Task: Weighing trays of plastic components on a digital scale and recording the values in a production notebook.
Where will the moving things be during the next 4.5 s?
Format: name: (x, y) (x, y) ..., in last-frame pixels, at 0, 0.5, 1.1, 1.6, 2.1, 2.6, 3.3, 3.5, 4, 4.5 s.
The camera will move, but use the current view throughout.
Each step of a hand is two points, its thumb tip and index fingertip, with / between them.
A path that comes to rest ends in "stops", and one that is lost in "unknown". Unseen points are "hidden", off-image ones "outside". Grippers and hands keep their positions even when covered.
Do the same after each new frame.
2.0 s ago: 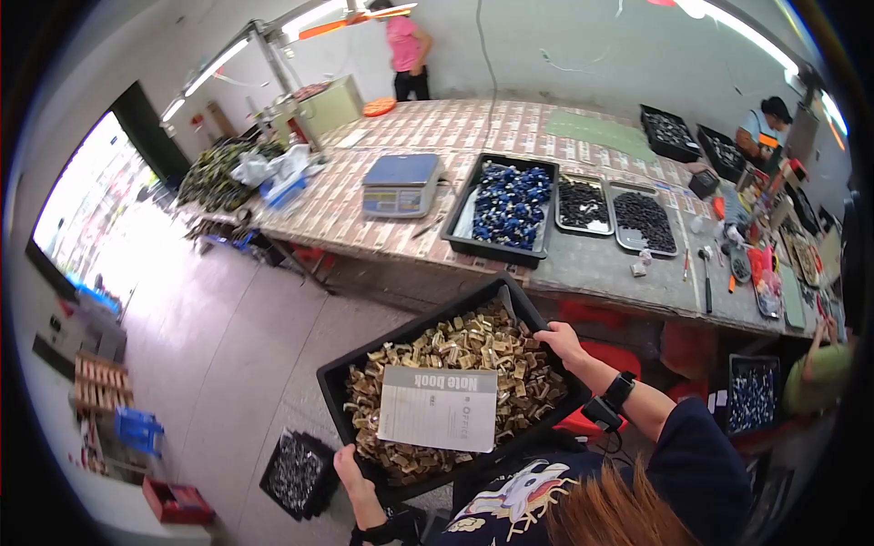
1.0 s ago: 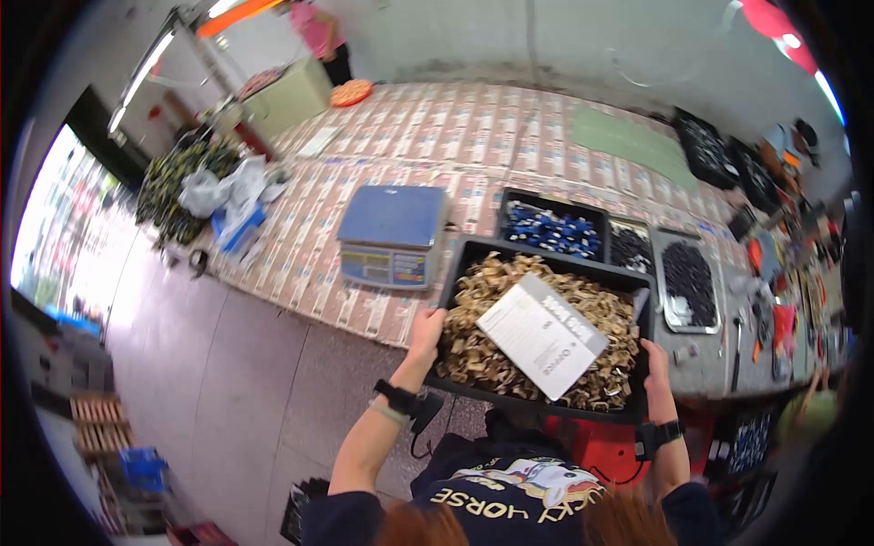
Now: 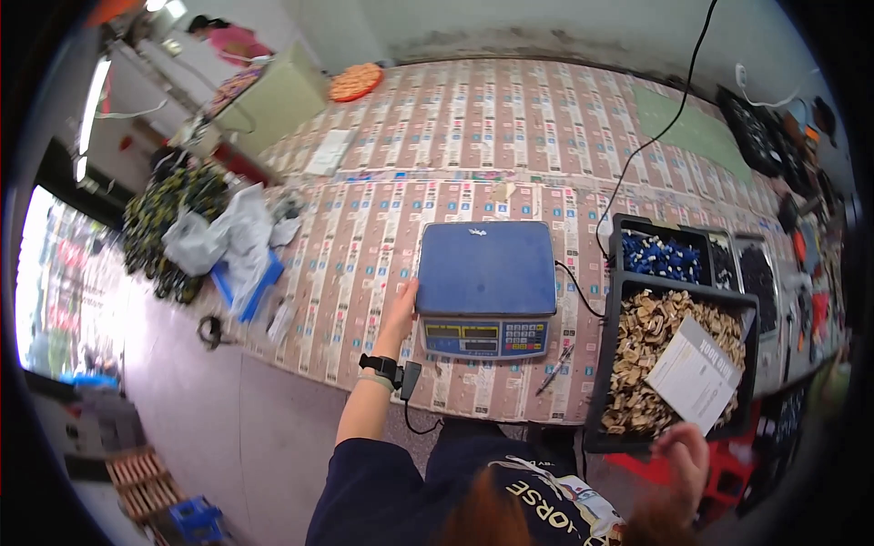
blue digital scale: (486, 285) (503, 291) (485, 292) (485, 321) (464, 335) (470, 310) (469, 299) stops
black power cord: (608, 205) (608, 205) (608, 205) (608, 205) (608, 205) (608, 205) (608, 205) (608, 205) (560, 142) (508, 152)
left hand: (416, 280)/(418, 283) (445, 276)/(454, 283) (425, 271)/(434, 277) (420, 301)/(430, 303) (403, 329)/(411, 327) (410, 300)/(412, 292) (580, 318)/(580, 309) (586, 303)/(588, 297) (531, 232)/(523, 230) (410, 249)/(402, 244)
right hand: (674, 444)/(672, 433) (559, 310)/(572, 308) (538, 310)/(538, 312) (553, 312)/(541, 319) (533, 340)/(527, 342) (555, 333)/(556, 335) (632, 425)/(627, 408) (641, 424)/(638, 406) (646, 426)/(638, 405) (623, 441)/(611, 431)

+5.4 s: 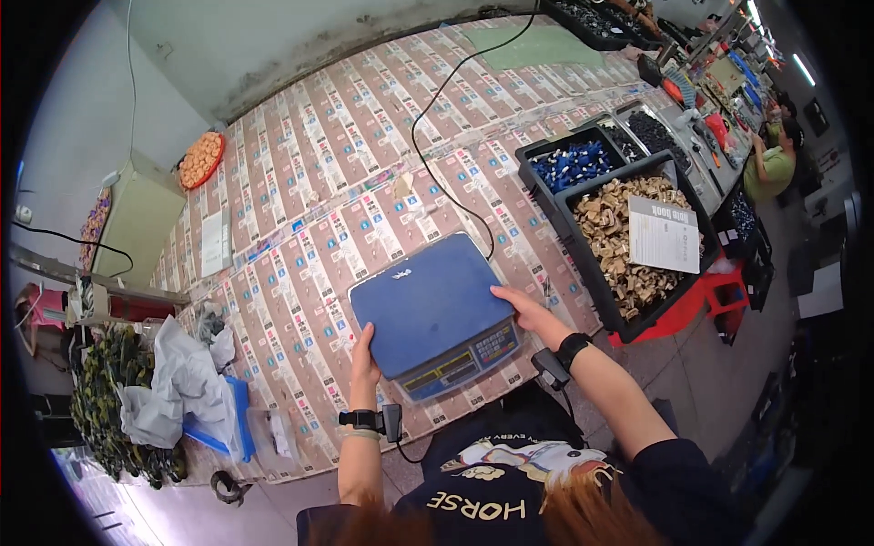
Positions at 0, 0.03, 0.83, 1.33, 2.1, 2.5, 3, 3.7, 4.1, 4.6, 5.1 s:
blue digital scale: (434, 314) (431, 315) (407, 314) (407, 314) hidden hidden hidden hidden hidden hidden hidden
left hand: (366, 327)/(375, 324) (363, 328)/(372, 325) (329, 273)/(325, 264) (423, 326)/(422, 319) (533, 368)/(528, 366) (574, 346)/(567, 349) (651, 314)/(647, 316) (718, 322)/(715, 321) (756, 330)/(755, 329) (755, 311)/(755, 307) (778, 301)/(776, 301)
right hand: (491, 289)/(482, 292) (488, 290)/(480, 292) (529, 316)/(524, 315) (579, 374)/(575, 371) (537, 527)/(531, 527) (578, 499)/(575, 499) (665, 468)/(661, 467) (740, 408)/(737, 408) (727, 437)/(727, 435) (759, 409)/(758, 411) (787, 377)/(785, 380)

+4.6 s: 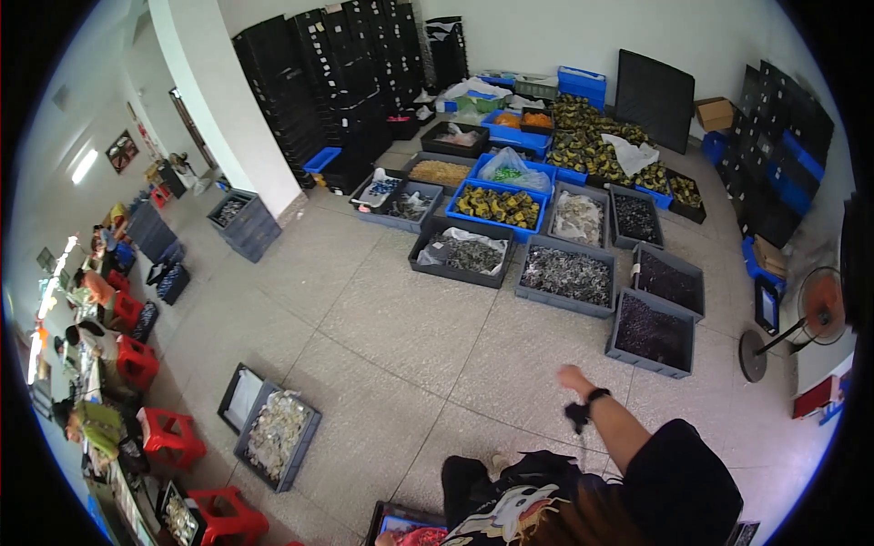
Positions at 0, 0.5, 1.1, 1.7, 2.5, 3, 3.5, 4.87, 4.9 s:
black tray with white liner: hidden hidden hidden (331, 54) (331, 54) (329, 54) (331, 48) (300, 170) (299, 172)
left hand: (404, 518)/(397, 517) (324, 390)/(325, 392) (268, 335)/(272, 337) (256, 227)/(257, 229) (293, 147)/(294, 148) (302, 149)/(303, 151) (316, 116)/(319, 118) (326, 165)/(329, 170) (328, 167)/(331, 172)
right hand: (568, 390)/(572, 388) (458, 290)/(464, 293) (379, 186)/(384, 188) (322, 102)/(325, 99) (339, 55)/(342, 56) (347, 55)/(349, 55) (341, 63)/(345, 62) (269, 187)/(271, 192) (269, 188)/(270, 194)

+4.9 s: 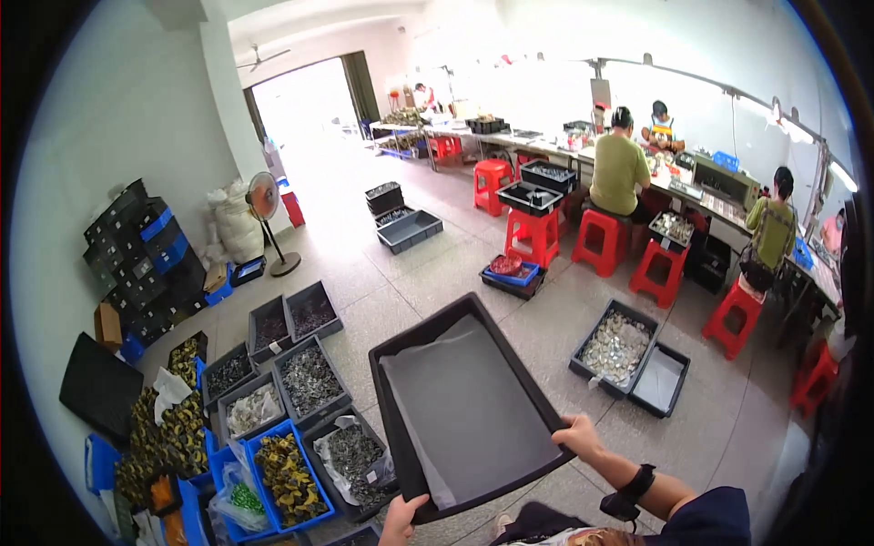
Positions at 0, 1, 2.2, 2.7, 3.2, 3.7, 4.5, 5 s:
black tray with white liner: (471, 407) (384, 220) (422, 151) (437, 132) (434, 123) (442, 118) (468, 128) (468, 121)
left hand: (426, 496)/(426, 493) (377, 259)/(373, 260) (414, 168)/(414, 170) (431, 147)/(430, 148) (433, 134)/(431, 136) (431, 128)/(431, 130) (446, 121)/(447, 119) (457, 123)/(457, 122)
right hand: (555, 438)/(552, 433) (468, 226)/(468, 233) (444, 154)/(443, 160) (445, 139)/(446, 145) (440, 134)/(442, 137) (450, 124)/(450, 126) (474, 126)/(475, 127) (485, 128)/(484, 129)

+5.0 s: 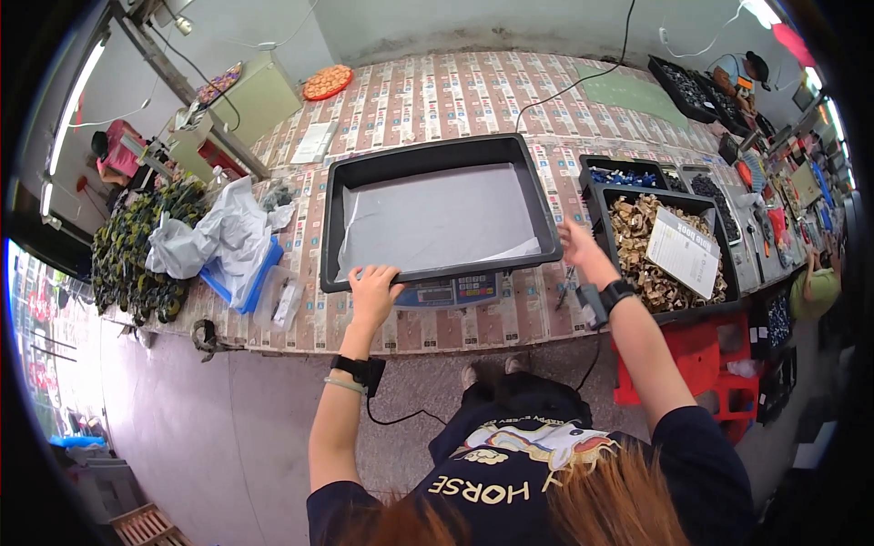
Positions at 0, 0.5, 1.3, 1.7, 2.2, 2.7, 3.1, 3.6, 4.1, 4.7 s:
gray and white notebook: (683, 253) (683, 253) (683, 253) (683, 253) (683, 253) (688, 242) (627, 305) (538, 327) (550, 288) (546, 294)
left hand: (402, 285)/(397, 274) (399, 306)/(393, 280) (381, 387)/(383, 382) (401, 387)/(403, 382) (483, 361)/(486, 355) (561, 345)/(562, 337) (587, 342)/(584, 325) (524, 351)/(521, 342) (539, 324)/(529, 321) (585, 301)/(587, 296)
right hand: (563, 218)/(554, 224) (490, 292)/(487, 276) (494, 288)/(490, 277) (499, 286)/(498, 279) (673, 302)/(669, 295) (718, 263)/(714, 260) (676, 275)/(665, 269) (670, 246)/(662, 237) (638, 281)/(639, 244) (647, 270)/(642, 248)

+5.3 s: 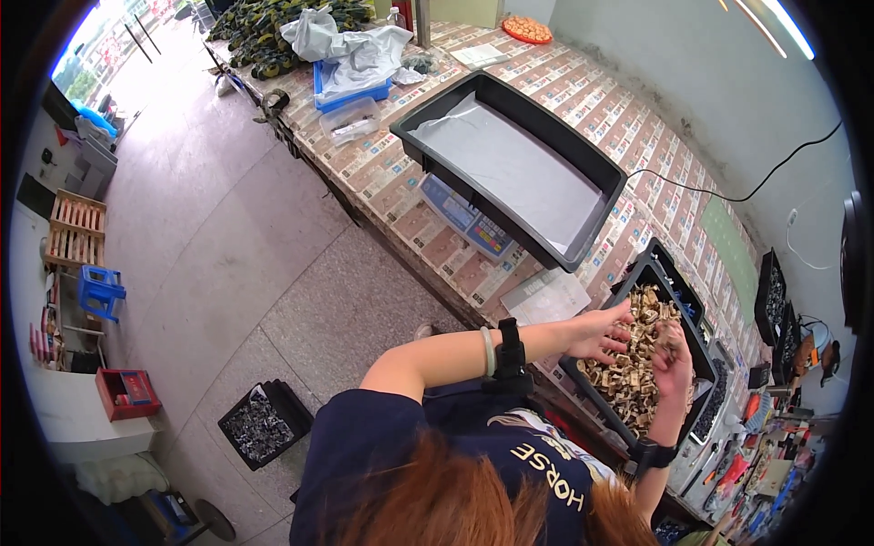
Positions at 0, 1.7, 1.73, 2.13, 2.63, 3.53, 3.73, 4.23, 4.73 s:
handful of gold components: (665, 336) (490, 140) (490, 141) (496, 148) (558, 157) stops
handful of gold components: hidden hidden hidden hidden hidden (667, 371) (636, 286) (515, 201) (525, 169)
left hand: (626, 303)/(631, 325) (486, 147)/(510, 163) (487, 147)/(511, 163) (492, 157)/(503, 162) (506, 157)/(509, 156) (565, 219)/(569, 224) (595, 233)/(602, 249) (524, 187)/(525, 189) (521, 175)/(521, 172)
right hand: (674, 333)/(671, 324) (510, 168)/(517, 161) (509, 168)/(515, 163) (529, 190)/(549, 177) (658, 367)/(685, 376) (684, 368)/(684, 356) (645, 286)/(646, 269) (621, 256)/(620, 249) (649, 338)/(650, 336)

